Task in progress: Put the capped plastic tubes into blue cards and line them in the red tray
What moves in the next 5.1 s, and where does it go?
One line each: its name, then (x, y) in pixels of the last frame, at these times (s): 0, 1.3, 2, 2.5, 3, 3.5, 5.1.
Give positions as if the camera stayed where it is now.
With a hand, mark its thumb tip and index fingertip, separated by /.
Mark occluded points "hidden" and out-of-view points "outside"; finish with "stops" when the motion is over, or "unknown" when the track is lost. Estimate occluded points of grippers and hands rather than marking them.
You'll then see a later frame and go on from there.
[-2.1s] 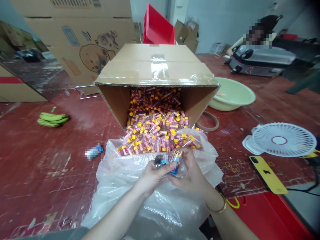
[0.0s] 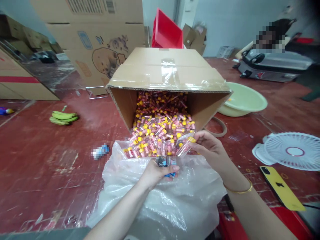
stack of blue cards: (167, 165) (165, 162) (165, 163) (166, 163) (170, 161) (177, 164) (168, 165)
yellow-capped tube with blue card: (186, 146) (182, 148) (185, 147) (176, 159) (181, 165) (186, 168) hidden
left hand: (180, 167)/(175, 169) (182, 168)/(177, 162) (180, 166)/(174, 167) (179, 157)/(178, 158) (186, 166)/(184, 163) (194, 171)/(190, 162) (180, 164)/(177, 165)
right hand: (191, 143)/(195, 142) (185, 150)/(188, 150) (187, 148)/(190, 149) (179, 158)/(179, 153) (175, 177)/(184, 155) (183, 181)/(192, 160) (182, 149)/(182, 146)

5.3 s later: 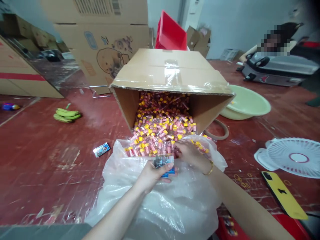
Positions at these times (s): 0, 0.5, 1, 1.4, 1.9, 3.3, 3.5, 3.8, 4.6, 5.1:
stack of blue cards: (165, 165) (166, 165) (166, 163) (166, 164) (164, 162) (175, 165) (173, 166) (170, 166) (166, 165) (167, 166)
yellow-capped tube with blue card: hidden (192, 153) (185, 144) (184, 143) (173, 163) hidden (236, 237) stops
yellow-capped tube with blue card: hidden hidden hidden hidden hidden hidden hidden hidden (182, 142) (181, 149)
left hand: (175, 164)/(174, 165) (176, 164)/(173, 166) (180, 173)/(172, 170) (180, 172)/(173, 169) (178, 159)/(178, 159) (188, 166)/(183, 164) (183, 167)/(179, 166) (182, 167)/(178, 166) (180, 172)/(174, 168) (182, 171)/(179, 165)
right hand: (178, 153)/(175, 152) (189, 140)/(184, 140) (181, 148)/(182, 142) (183, 147)/(189, 142) (174, 167)/(177, 154) unknown

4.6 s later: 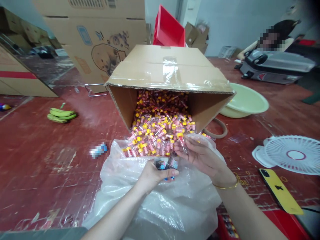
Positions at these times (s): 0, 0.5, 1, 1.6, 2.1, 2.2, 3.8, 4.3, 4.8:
stack of blue cards: (165, 165) (167, 167) (165, 166) (158, 162) (166, 166) (167, 165) (171, 164) (171, 165) (169, 165)
yellow-capped tube with blue card: (182, 142) (181, 149) (181, 150) (180, 172) (196, 144) (191, 140) outside outside outside
left hand: (180, 172)/(174, 168) (182, 172)/(179, 165) (181, 168)/(177, 168) (168, 153)/(170, 158) (179, 171)/(176, 171) (180, 173)/(176, 171) (183, 165)/(179, 160) (181, 164)/(178, 162) (179, 164)/(175, 165)
right hand: (186, 142)/(182, 140) (179, 155)/(186, 146) (180, 155)/(186, 148) (172, 178)/(180, 170) (191, 146)/(198, 146) (193, 142)/(197, 141) (303, 236)/outside (256, 231)/outside (194, 149)/(191, 145)

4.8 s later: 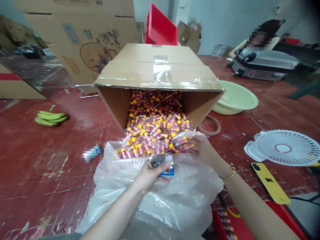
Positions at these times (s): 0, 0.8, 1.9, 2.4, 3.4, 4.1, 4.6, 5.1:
stack of blue cards: (162, 165) (162, 166) (161, 159) (163, 163) (168, 170) (164, 170) (157, 166) (157, 166)
yellow-capped tube with blue card: hidden (174, 149) (170, 164) (175, 163) (219, 168) outside stops
left hand: (172, 163)/(169, 164) (176, 169)/(171, 166) (175, 157)/(176, 155) (179, 167)/(179, 165) (178, 164)/(179, 163) (174, 169)/(172, 167) (166, 165)/(165, 165) (167, 165)/(166, 163)
right hand: (188, 147)/(185, 144) (176, 150)/(177, 146) (169, 186)/(173, 153) (171, 180)/(177, 158) (229, 172)/(229, 170) unknown

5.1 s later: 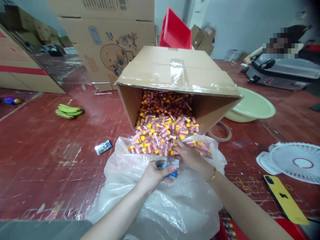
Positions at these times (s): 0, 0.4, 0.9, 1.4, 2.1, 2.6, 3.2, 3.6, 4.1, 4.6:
stack of blue cards: (167, 166) (167, 165) (166, 164) (168, 163) (175, 171) (175, 166) (170, 165) stops
yellow-capped tube with blue card: hidden (187, 140) (176, 162) (181, 166) outside outside stops
yellow-capped tube with blue card: hidden hidden hidden hidden hidden hidden hidden hidden (194, 144) (186, 154)
left hand: (178, 166)/(176, 164) (181, 173)/(176, 167) (179, 161)/(179, 161) (183, 162)/(183, 163) (189, 171)/(184, 162) (186, 168)/(184, 164) (181, 165)/(177, 163) (182, 166)/(178, 167) (183, 171)/(176, 173) (186, 175)/(178, 173)
right hand: (180, 153)/(175, 155) (190, 145)/(189, 132) (178, 168)/(180, 155) (176, 178)/(182, 158) outside outside (191, 141)/(189, 137) (188, 144)/(188, 142) (202, 144)/(198, 134) (186, 150)/(188, 150)

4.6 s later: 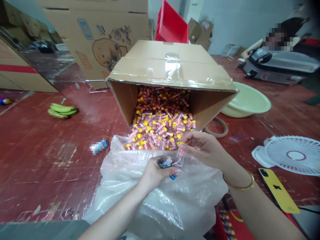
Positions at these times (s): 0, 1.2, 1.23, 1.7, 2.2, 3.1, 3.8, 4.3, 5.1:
stack of blue cards: (167, 164) (169, 156) (169, 156) (178, 162) (176, 165) (167, 161) (166, 154) (166, 155) (174, 160)
yellow-capped tube with blue card: (181, 151) (182, 161) (183, 160) outside outside stops
yellow-capped tube with blue card: hidden hidden hidden hidden hidden (185, 141) (178, 160) (180, 162) outside
left hand: (182, 171)/(174, 170) (183, 160)/(182, 158) (182, 158)/(182, 158) (191, 161)/(186, 157) (186, 167)/(184, 166) (181, 165)/(177, 161) (180, 150)/(181, 151) (184, 160)/(182, 158) (183, 156)/(183, 156)
right hand: (181, 147)/(183, 146) (174, 171)/(183, 154) (179, 168)/(186, 156) outside outside (187, 140)/(190, 136) (171, 173)/(179, 151) (172, 175)/(180, 152) outside

